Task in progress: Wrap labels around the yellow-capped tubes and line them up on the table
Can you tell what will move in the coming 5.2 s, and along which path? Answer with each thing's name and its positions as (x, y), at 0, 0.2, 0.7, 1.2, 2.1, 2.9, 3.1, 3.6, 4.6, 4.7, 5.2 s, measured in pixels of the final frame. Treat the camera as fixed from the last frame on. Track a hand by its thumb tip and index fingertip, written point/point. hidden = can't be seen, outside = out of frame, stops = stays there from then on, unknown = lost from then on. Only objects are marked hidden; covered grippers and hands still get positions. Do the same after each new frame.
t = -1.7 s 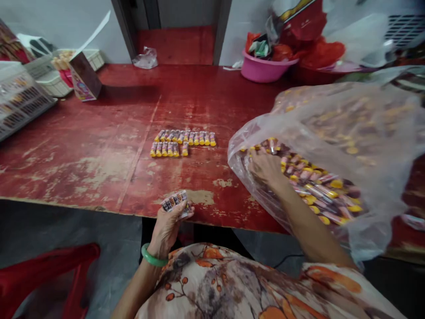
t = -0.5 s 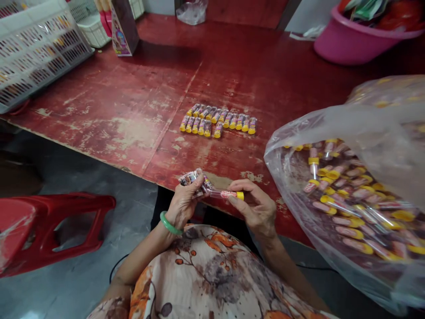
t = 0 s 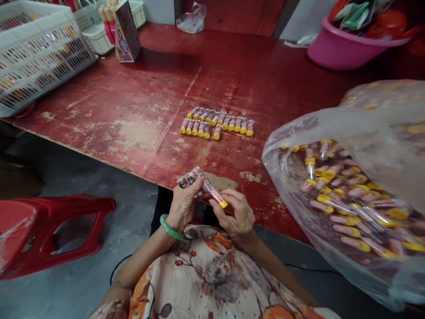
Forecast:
stack of printed label sleeves: (188, 180) (188, 182) (192, 185) (192, 185) (198, 189) (207, 185) (208, 184) (204, 186) (198, 181) (199, 181) (193, 182)
yellow-capped tube: (216, 195) (210, 190) (210, 185) (209, 184) hidden (223, 132) stops
yellow-capped tube: hidden hidden hidden hidden hidden (327, 148) (303, 172) (236, 206) (235, 203) (233, 205) (225, 205)
left hand: (204, 178)/(202, 180) (202, 179)/(201, 180) (209, 185)/(209, 183) (209, 185)/(209, 184) (206, 184)/(209, 183) (223, 190)/(216, 183) (224, 188)/(217, 183) (220, 189)/(213, 184) (215, 184)/(208, 180) (214, 183)/(208, 181) (209, 182)/(202, 182)
right hand: (213, 202)/(218, 196) (207, 201)/(211, 193) (219, 197)/(214, 188) (220, 198)/(214, 190) unknown

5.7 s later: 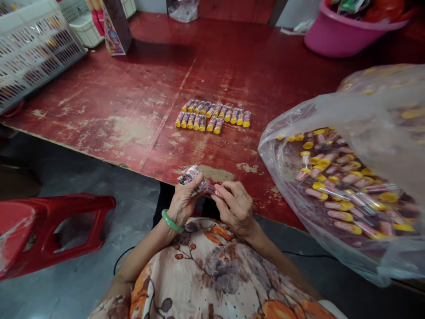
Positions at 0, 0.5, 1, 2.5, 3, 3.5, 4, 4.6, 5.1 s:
stack of printed label sleeves: (189, 176) (190, 177) (195, 181) (192, 182) (192, 179) (195, 183) stops
yellow-capped tube: (214, 190) (217, 196) (216, 192) (225, 198) (212, 194) (214, 187) (213, 184) (213, 182) (208, 181)
left hand: (204, 174)/(200, 175) (204, 175)/(200, 176) (212, 182)/(208, 180) (209, 182)/(204, 181) (207, 183)/(205, 179) (211, 185)/(208, 180) (216, 190)/(211, 185) (216, 190)/(213, 186) (213, 187)/(211, 185)
right hand: (217, 196)/(212, 188) (219, 194)/(217, 196) (214, 189)/(212, 191) (222, 200)/(224, 195) (213, 204)/(214, 191) (224, 200)/(221, 191) (223, 197)/(217, 194) (222, 196)/(218, 194) (220, 194)/(216, 190)

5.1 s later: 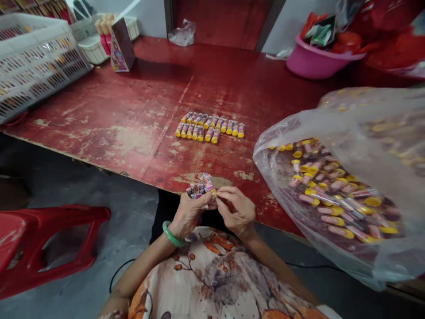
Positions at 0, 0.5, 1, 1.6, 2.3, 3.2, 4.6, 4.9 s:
stack of printed label sleeves: (196, 190) (188, 177) (187, 175) (220, 178) (227, 176) (215, 177) (227, 176) (237, 182)
yellow-capped tube: (209, 186) (220, 151) (221, 134) (226, 135) stops
yellow-capped tube: hidden hidden hidden hidden (234, 197) (248, 198) (231, 182) (239, 183)
left hand: (214, 192)/(211, 190) (199, 172)/(202, 175) (196, 172)/(195, 171) (231, 178)/(227, 177) (245, 176)/(237, 176) (228, 175)/(220, 178) (243, 179)/(234, 178) (259, 189)/(246, 185)
right hand: (220, 199)/(217, 195) (219, 149)/(222, 150) (225, 132)/(225, 135) (288, 158)/(295, 153) (235, 189)/(232, 188) (258, 197)/(255, 195) (249, 194)/(244, 185) (262, 198)/(257, 191)

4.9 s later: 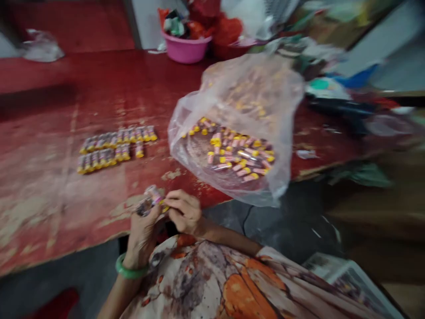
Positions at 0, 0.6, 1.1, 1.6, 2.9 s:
stack of printed label sleeves: (145, 206) (137, 219) (134, 222) (132, 217) (51, 239)
yellow-capped tube: (158, 199) (156, 205) (156, 207) (152, 202) (131, 155)
left hand: (164, 202)/(161, 201) (154, 215)/(155, 211) (150, 215)/(154, 212) (148, 212)/(151, 209) (56, 230)/(69, 232)
right hand: (172, 208)/(162, 206) (165, 217)/(153, 216) (164, 218)/(153, 218) (159, 214)/(152, 214) (146, 157)/(148, 154)

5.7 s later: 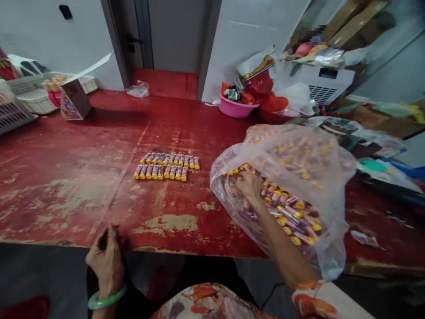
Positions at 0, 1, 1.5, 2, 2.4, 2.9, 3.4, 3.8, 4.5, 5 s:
stack of printed label sleeves: (106, 237) (179, 228) (174, 234) (163, 234) (163, 236) (163, 240) (163, 237) (169, 244) (170, 245) (175, 238)
yellow-capped tube: hidden (248, 181) (198, 228) (196, 231) (197, 249) (192, 251) (185, 241) (185, 233) (185, 233) (187, 226)
left hand: (117, 226)/(119, 225) (193, 227)/(191, 222) (188, 234)/(185, 231) (174, 230)/(173, 227) (176, 228)/(175, 228) (180, 236)/(177, 234) (179, 235)/(177, 232) (186, 242)/(186, 237) (188, 245)/(186, 239) (193, 240)/(189, 233)
right hand: (238, 177)/(235, 177) (241, 185)/(240, 177) (191, 240)/(195, 228) (191, 235)/(188, 230) (195, 253)/(190, 241) (186, 252)/(185, 244) (195, 252)/(190, 238) (194, 246)/(188, 240) (197, 249)/(187, 246) (187, 226)/(188, 219)

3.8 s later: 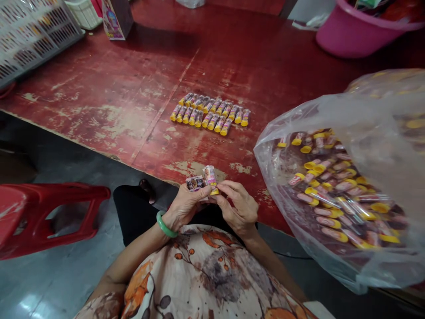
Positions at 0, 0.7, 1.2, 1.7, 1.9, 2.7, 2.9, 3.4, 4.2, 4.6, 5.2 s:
stack of printed label sleeves: (195, 183) (196, 185) (201, 181) (193, 180) (195, 182) (199, 178) (198, 180) (204, 188) (186, 175) (183, 176) (183, 178)
yellow-capped tube: (212, 180) (212, 180) (214, 175) (233, 126) stops
yellow-capped tube: hidden hidden hidden hidden hidden (265, 168) (244, 177) (233, 198) (227, 191) (209, 189) (209, 194)
left hand: (213, 187)/(213, 183) (215, 190)/(213, 185) (220, 188)/(216, 182) (199, 175)/(203, 176) (203, 178)/(205, 178) (215, 183)/(206, 176) (216, 186)/(205, 173) (217, 195)/(209, 184) (201, 173)/(196, 172) (195, 172)/(192, 173) (200, 179)/(197, 179)
right hand: (220, 193)/(216, 186) (221, 196)/(214, 191) (217, 175)/(217, 170) (241, 128)/(244, 128) (284, 134)/(281, 134) (266, 168)/(266, 171) (233, 183)/(241, 183) (220, 205)/(228, 201) (228, 194)/(220, 187) (213, 195)/(210, 181) (207, 197)/(209, 186)

